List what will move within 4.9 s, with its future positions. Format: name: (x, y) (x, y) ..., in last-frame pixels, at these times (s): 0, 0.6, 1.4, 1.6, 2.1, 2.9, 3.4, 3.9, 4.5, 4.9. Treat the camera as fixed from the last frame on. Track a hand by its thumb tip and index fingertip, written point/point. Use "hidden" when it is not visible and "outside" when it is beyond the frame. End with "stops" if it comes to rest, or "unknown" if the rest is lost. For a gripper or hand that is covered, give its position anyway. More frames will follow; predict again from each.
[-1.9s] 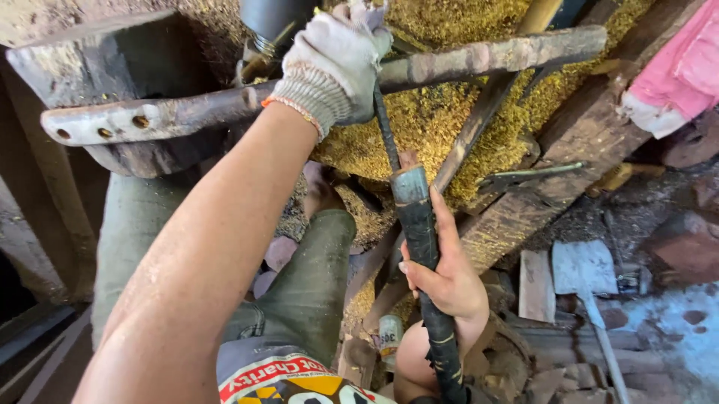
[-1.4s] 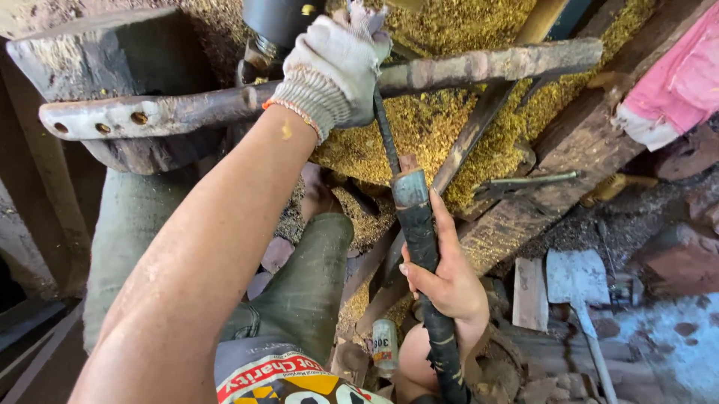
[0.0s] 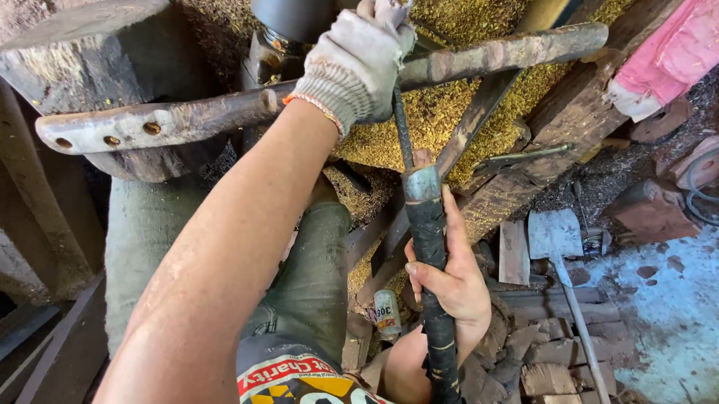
left hand: (402, 48)/(383, 11) (402, 47)/(398, 14) (375, 69)/(393, 20) (374, 78)/(393, 33) (368, 81)/(380, 31) (363, 80)/(373, 34) (365, 104)/(384, 54) (377, 75)/(372, 25) (362, 83)/(373, 37) (358, 80)/(371, 41)
right hand: (411, 269)/(444, 190) (416, 271)/(445, 192) (418, 273)/(446, 195) (421, 272)/(448, 193) (423, 274)/(445, 194) (427, 270)/(449, 189) (412, 273)/(441, 189) stops

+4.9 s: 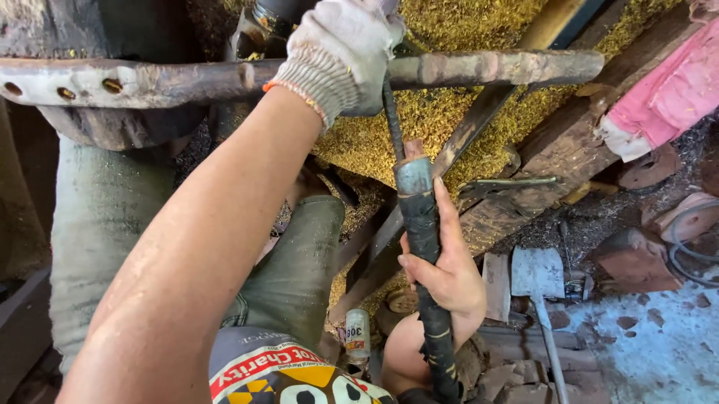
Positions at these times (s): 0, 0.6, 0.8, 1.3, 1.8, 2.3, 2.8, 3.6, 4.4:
long turning chisel with black-wrapped handle: (420, 220) (422, 220) (423, 224) (427, 223) (421, 216) (419, 218) (419, 213) (423, 216) (432, 204)
left hand: (374, 56)/(392, 17) (374, 59)/(381, 22) (381, 43)/(372, 6) (363, 73)/(369, 23) (368, 84)/(378, 3) (364, 83)/(373, 25) (362, 81)/(370, 25) (367, 76)/outside (351, 75)/(369, 18)
right hand: (405, 263)/(439, 182) (409, 263)/(442, 183) (410, 265)/(440, 184) (414, 265)/(442, 184) (405, 261)/(439, 178) (403, 258)/(437, 177) (406, 256)/(441, 175) (409, 256)/(441, 176) (421, 249)/(446, 164)

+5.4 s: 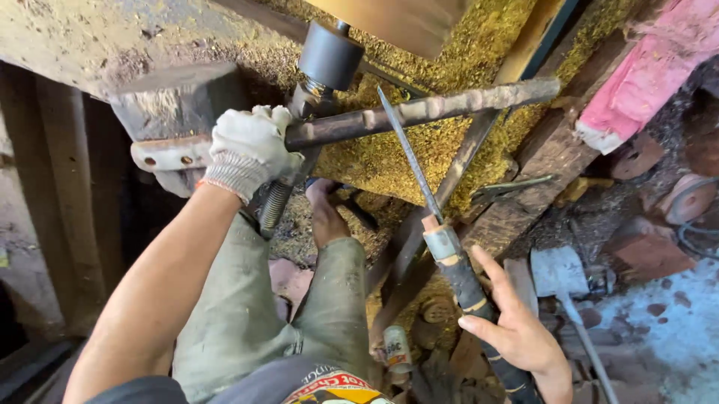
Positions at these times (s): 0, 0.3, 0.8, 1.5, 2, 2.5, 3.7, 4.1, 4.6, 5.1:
long turning chisel with black-wrapped handle: (453, 264) (439, 269) (439, 249) (435, 229) (424, 225) (420, 221) (436, 225) (440, 223) (439, 224) (430, 225)
left hand: (296, 153)/(275, 124) (300, 164)/(278, 130) (410, 113)/(397, 106) (388, 105)/(394, 84) (392, 99)/(392, 82) (389, 101)/(395, 79) (394, 102)/(387, 87) (393, 101)/(396, 81) (396, 99)/(394, 86) (397, 93)/(387, 84)
right hand: (465, 320)/(475, 253) (441, 323)/(456, 259) (435, 295)/(446, 217) (437, 272)/(437, 201) (423, 266)/(431, 200) (417, 266)/(430, 195) (437, 266)/(440, 198) (442, 266)/(442, 199) (442, 267)/(440, 198) (432, 263)/(435, 197)

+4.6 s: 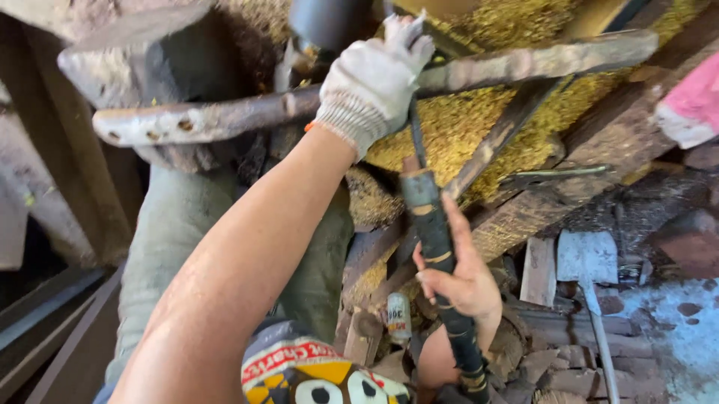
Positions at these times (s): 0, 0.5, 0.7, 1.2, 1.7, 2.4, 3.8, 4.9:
long turning chisel with black-wrapped handle: (431, 230) (420, 229) (414, 223) (393, 216) (382, 210) (378, 210) (412, 218) (413, 221)
left hand: (409, 65)/(412, 44) (414, 55)/(406, 40) (419, 39)/(396, 32) (403, 38)/(394, 31) (404, 29)/(393, 16) (401, 37)/(401, 26) (395, 48)/(402, 25) (403, 41)/(393, 27)
right hand: (423, 280)/(443, 198) (410, 274)/(437, 195) (403, 270)/(431, 194) (378, 259)/(413, 184) (362, 254)/(405, 181) (355, 251)/(402, 180) (399, 265)/(429, 187) (406, 267)/(430, 187)

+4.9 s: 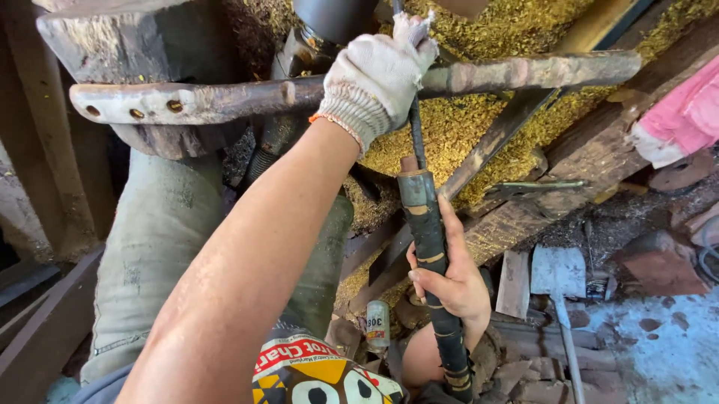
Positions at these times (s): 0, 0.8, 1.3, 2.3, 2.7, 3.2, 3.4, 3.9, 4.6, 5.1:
long turning chisel with black-wrapped handle: (426, 230) (415, 220) (405, 215) (386, 203) (383, 204) (400, 203) (409, 203) (417, 208) (416, 214) (408, 209)
left hand: (426, 54)/(415, 39) (427, 35)/(408, 28) (424, 28)/(404, 23) (423, 16)/(408, 9) (422, 21)/(410, 15) (419, 16)/(403, 1) (412, 17)/(405, 1) (420, 17)/(397, 2) (418, 28)/(401, 9) (420, 10)/(404, 7)
right hand: (417, 275)/(442, 198) (403, 266)/(432, 190) (391, 260)/(424, 184) (362, 246)/(413, 174) (356, 246)/(408, 174) (385, 248)/(423, 172) (396, 251)/(430, 173) (405, 256)/(434, 173) (404, 260)/(433, 182) (393, 254)/(427, 177)

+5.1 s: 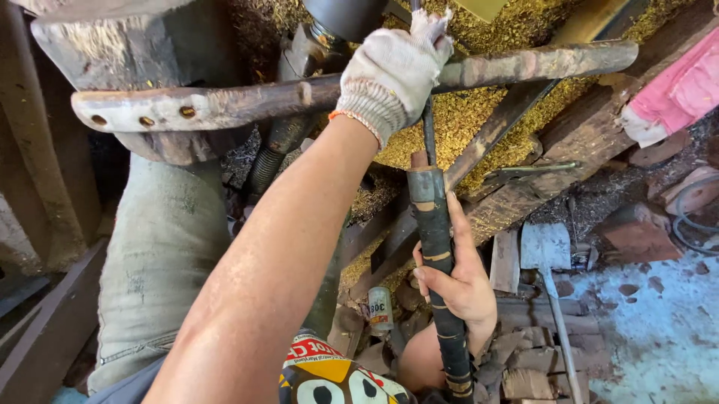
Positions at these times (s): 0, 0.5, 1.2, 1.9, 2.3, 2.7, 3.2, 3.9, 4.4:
long turning chisel with black-wrapped handle: (434, 228) (427, 219) (423, 207) (423, 203) (432, 206) (437, 211) (441, 217) (432, 211) (417, 201)
left hand: (447, 40)/(427, 34) (448, 31)/(432, 24) (456, 22)/(437, 21) (451, 15)/(423, 22) (441, 31)/(433, 19) (449, 27)/(433, 15) (442, 40)/(424, 23) (447, 29)/(422, 5) (450, 18)/(427, 10)
right hand: (421, 273)/(450, 197) (409, 265)/(448, 190) (398, 250)/(444, 177) (405, 246)/(445, 173) (419, 253)/(452, 178) (427, 257)/(452, 181) (433, 260)/(454, 185) (418, 254)/(447, 181) (398, 247)/(439, 173)

